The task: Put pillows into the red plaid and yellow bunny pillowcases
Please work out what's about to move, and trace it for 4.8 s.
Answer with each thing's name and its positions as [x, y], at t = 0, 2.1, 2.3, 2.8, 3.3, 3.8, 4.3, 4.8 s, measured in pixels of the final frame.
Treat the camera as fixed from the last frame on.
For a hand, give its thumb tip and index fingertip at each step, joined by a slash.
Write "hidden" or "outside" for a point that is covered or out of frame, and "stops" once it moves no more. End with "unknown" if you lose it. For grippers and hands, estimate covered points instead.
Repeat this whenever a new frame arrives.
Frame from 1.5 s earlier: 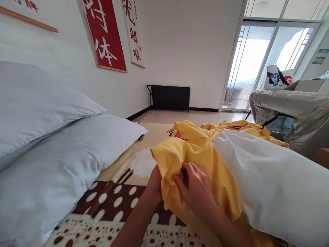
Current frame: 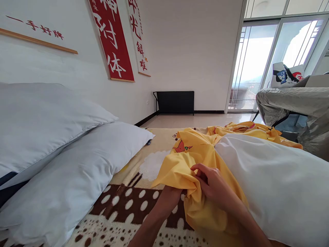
yellow bunny pillowcase: [200, 172] [195, 178] [194, 178] [201, 168] [200, 171] [198, 175] [198, 176] [197, 177]
right hand: [196, 177]/[190, 175] [191, 173]/[196, 178] [194, 175]/[198, 180] [181, 189]/[185, 192] [191, 206]/[198, 216] [194, 185]/[196, 188] [188, 182]/[192, 185] [190, 180]/[185, 176]

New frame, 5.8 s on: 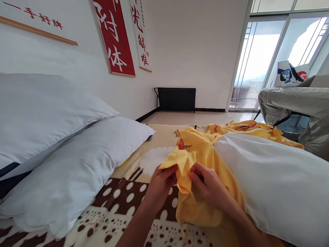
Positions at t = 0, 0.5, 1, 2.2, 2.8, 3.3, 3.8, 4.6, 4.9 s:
yellow bunny pillowcase: [198, 168] [199, 175] [200, 175] [197, 176] [199, 172] [197, 176] [197, 174] [200, 170] [199, 176]
left hand: [179, 167]/[175, 171] [186, 175]/[180, 181] [192, 179]/[186, 187] [192, 182]/[186, 184] [189, 177]/[188, 175] [192, 179]/[189, 167] unknown
right hand: [189, 175]/[196, 183] [200, 165]/[201, 173] [192, 178]/[194, 180] [197, 167]/[197, 172] [188, 175]/[193, 179] [194, 167]/[195, 172] [188, 174]/[191, 177] [195, 175]/[199, 178] [199, 167]/[198, 170]

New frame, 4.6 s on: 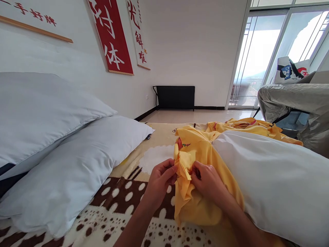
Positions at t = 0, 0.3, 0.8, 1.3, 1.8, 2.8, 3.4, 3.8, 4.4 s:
yellow bunny pillowcase: [198, 168] [196, 175] [198, 175] [198, 177] [197, 177] [196, 179] [196, 179] [199, 164] [193, 176]
left hand: [179, 167]/[176, 174] [183, 172]/[182, 176] [190, 175]/[190, 174] [185, 170]/[185, 175] [188, 174]/[189, 169] [189, 178]/[190, 180] [183, 173]/[186, 177] [184, 171]/[183, 174] [176, 170]/[178, 166]
right hand: [193, 174]/[197, 177] [197, 165]/[196, 169] [188, 168]/[191, 176] [190, 167]/[191, 175] [188, 168]/[187, 172] [188, 174]/[191, 173] [187, 172]/[189, 173] [183, 174]/[182, 178] [191, 171]/[185, 167]

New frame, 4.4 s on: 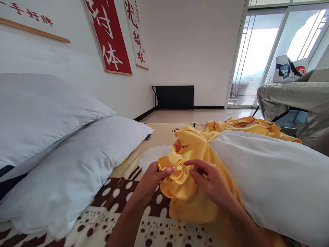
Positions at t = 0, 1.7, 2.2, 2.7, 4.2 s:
yellow bunny pillowcase: [193, 175] [176, 177] [171, 194] [176, 182] [202, 170]
white pillow: [278, 180] [273, 200] [257, 232] [240, 203] [264, 200]
left hand: [177, 170]/[178, 165] [144, 161]/[150, 156] unknown
right hand: [191, 171]/[185, 167] [205, 222]/[203, 221] [204, 202]/[204, 195] [185, 160]/[189, 158] [218, 141]/[217, 142]

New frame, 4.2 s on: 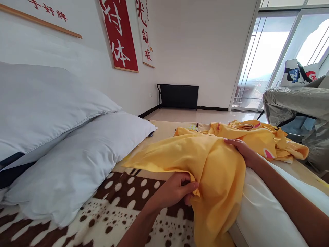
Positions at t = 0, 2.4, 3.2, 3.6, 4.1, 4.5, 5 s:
yellow bunny pillowcase: [206, 170] [184, 175] [188, 173] [190, 169] [188, 166] [190, 173] [188, 173]
white pillow: [270, 206] [267, 205] [272, 207] [271, 202] [271, 203] [272, 206] [269, 213]
left hand: [200, 184]/[190, 198] [153, 160]/[153, 156] [166, 173]/[169, 190] [183, 174]/[178, 181] [184, 183]/[180, 201] [175, 167]/[172, 184] [170, 167]/[168, 170]
right hand: [223, 143]/[222, 144] [204, 185]/[199, 180] [209, 175]/[204, 174] [210, 172]/[205, 170] [204, 184]/[197, 184] [206, 186]/[196, 176] [214, 168]/[209, 165]

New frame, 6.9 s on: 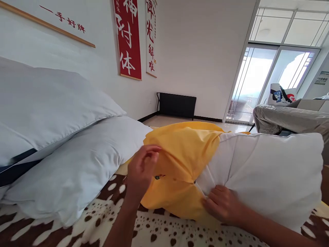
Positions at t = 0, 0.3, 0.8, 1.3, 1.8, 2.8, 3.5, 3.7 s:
yellow bunny pillowcase: [180, 158] [175, 169] [172, 172] [179, 170] [184, 171] [238, 171] [240, 164] [244, 163]
white pillow: [265, 175] [266, 191] [254, 206] [258, 205] [253, 207] [307, 196] [292, 182] [292, 182]
left hand: [157, 152]/[160, 150] [137, 152]/[144, 143] [129, 158]/[131, 163] [129, 170]/[127, 160] [136, 165]/[141, 161] [204, 171]/[209, 157] [195, 167]/[199, 156] [193, 162]/[199, 154]
right hand: [207, 200]/[213, 209] [198, 233]/[204, 239] [229, 158]/[219, 138] [219, 147]/[213, 145] [237, 148]/[230, 142] [279, 144]/[272, 143] [205, 160]/[201, 151] [212, 160]/[211, 155]

